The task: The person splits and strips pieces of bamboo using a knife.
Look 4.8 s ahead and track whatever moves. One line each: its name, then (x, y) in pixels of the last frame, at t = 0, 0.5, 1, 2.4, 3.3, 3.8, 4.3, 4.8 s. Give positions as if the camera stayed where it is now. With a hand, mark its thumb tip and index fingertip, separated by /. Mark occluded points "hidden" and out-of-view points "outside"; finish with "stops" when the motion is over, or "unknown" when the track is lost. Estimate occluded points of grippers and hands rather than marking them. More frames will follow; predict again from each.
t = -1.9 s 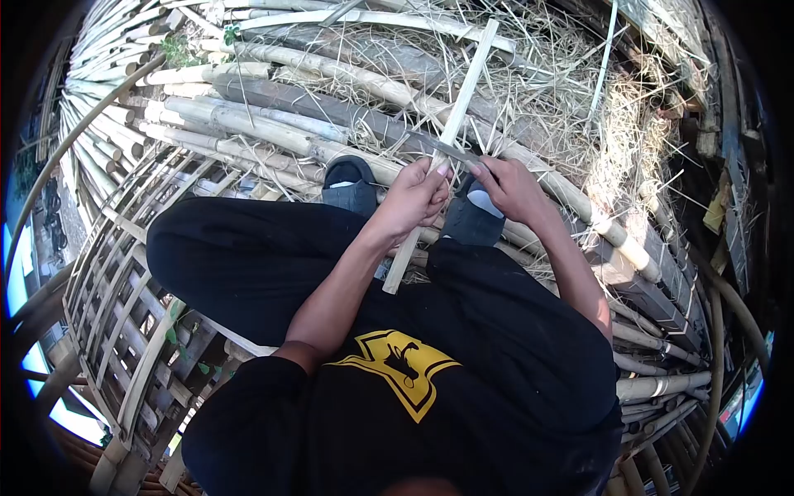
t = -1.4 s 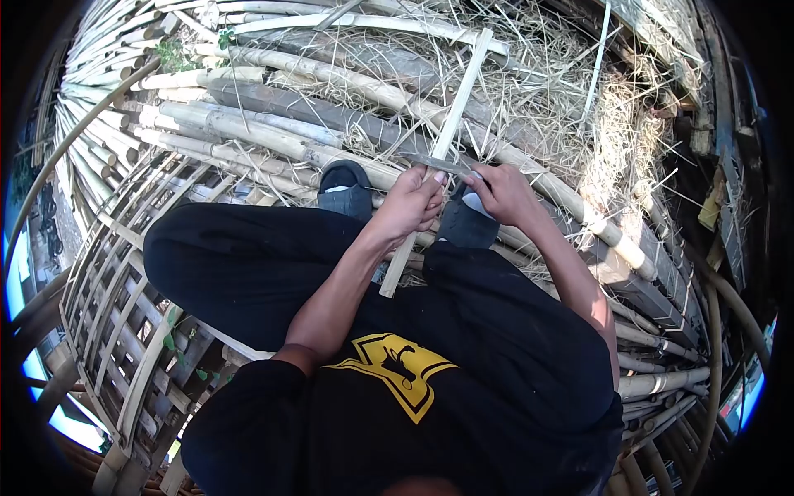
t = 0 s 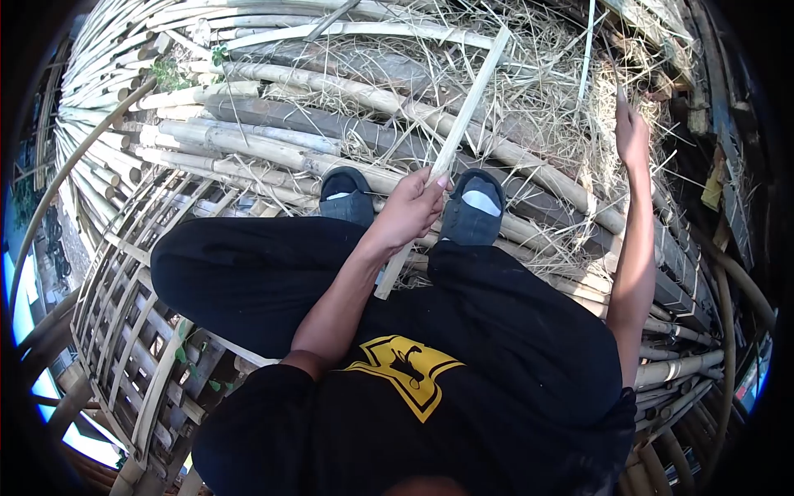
flat pale bamboo strip: (447, 157) (446, 159) (446, 167) (439, 155) (459, 145) (429, 155) (432, 167) (435, 168)
knife with black handle: (619, 87) (478, 138) (604, 77) (496, 110) (528, 63) (455, 73) (452, 159) (555, 66)
left hand: (446, 177)/(449, 190) (443, 178)/(439, 193) (445, 183)/(441, 199) (439, 178)/(439, 198) (453, 179)/(458, 198) (434, 162)/(443, 176) (430, 161)/(443, 174) (439, 167)/(451, 179)
right hand: (620, 94)/(616, 120) (485, 143)/(502, 150) (602, 87)/(599, 108) (508, 121)/(524, 135) (518, 73)/(522, 101) (464, 88)/(477, 110) (467, 166)/(479, 170) (560, 75)/(564, 97)

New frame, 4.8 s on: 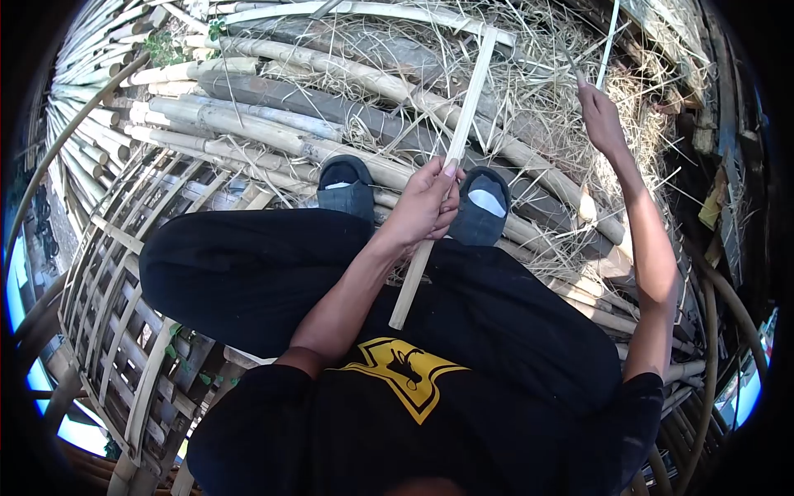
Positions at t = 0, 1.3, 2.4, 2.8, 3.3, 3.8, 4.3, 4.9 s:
flat pale bamboo strip: (450, 169) (451, 176) (444, 165) (455, 170) (490, 146) (466, 133) (459, 132) (459, 140)
knife with black handle: (577, 72) (473, 160) (583, 80) (500, 128) (569, 75) (459, 169) stops
left hand: (455, 168)/(465, 182) (452, 181)/(448, 190) (446, 180)/(443, 194) (466, 181)/(467, 185) (479, 195)/(474, 204) (469, 186)/(462, 188) (468, 188)/(461, 183) (475, 193)/(458, 199)
right hand: (581, 82)/(581, 105) (488, 167)/(502, 169) (588, 82)/(593, 103) (483, 139)/(486, 156) (540, 73)/(544, 93) (481, 180)/(492, 181) (482, 180)/(495, 183) (484, 181)/(500, 190)

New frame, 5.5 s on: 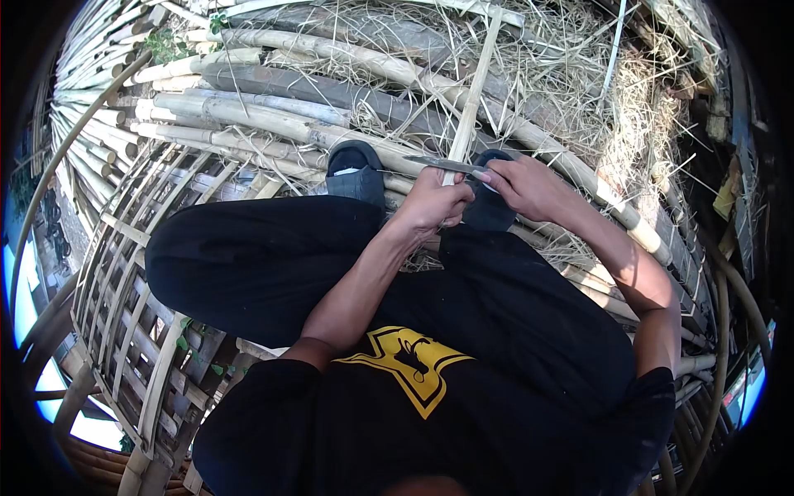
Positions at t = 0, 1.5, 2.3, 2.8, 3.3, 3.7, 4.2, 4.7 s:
flat pale bamboo strip: (466, 124) (475, 113) (467, 115) (472, 116) (497, 129) (493, 126) (556, 83) (479, 97)
knife with black handle: (464, 169) (652, 58) (477, 150) (476, 150) (511, 93) (509, 98) (657, 33) (541, 74)
left hand: (474, 196)/(461, 185) (468, 166)/(465, 180) (481, 173)/(465, 173) (474, 166)/(459, 175) (484, 177)/(470, 182) (464, 150)/(447, 120) (466, 157)/(448, 123) (467, 156)/(470, 172)
right hand: (484, 175)/(498, 180) (652, 65)/(648, 82) (499, 163)/(507, 161) (501, 158)/(513, 162) (532, 117)/(542, 98) (549, 102)/(549, 91) (617, 27)/(610, 28) (538, 86)/(536, 94)

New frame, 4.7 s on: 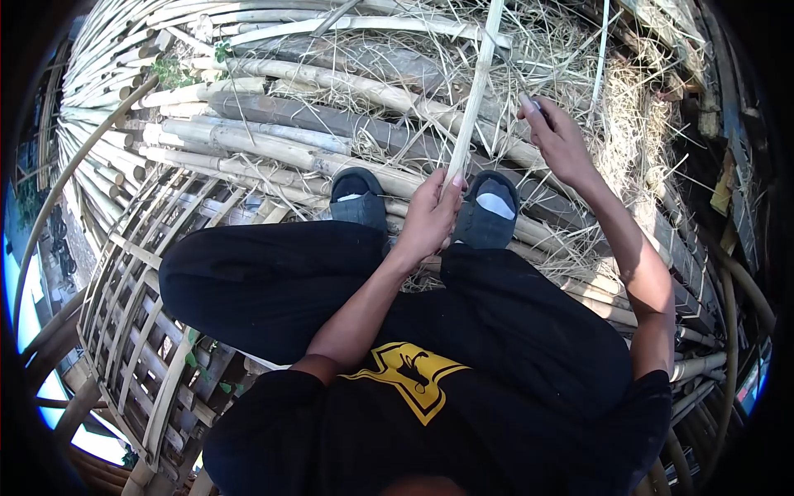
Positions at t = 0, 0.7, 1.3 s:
flat pale bamboo strip: (469, 122) (467, 131) (470, 139)
knife with black handle: (526, 94) (477, 150) (513, 104)
right hand: (523, 106)/(524, 114) (496, 156)/(509, 155) (530, 113)/(547, 121)

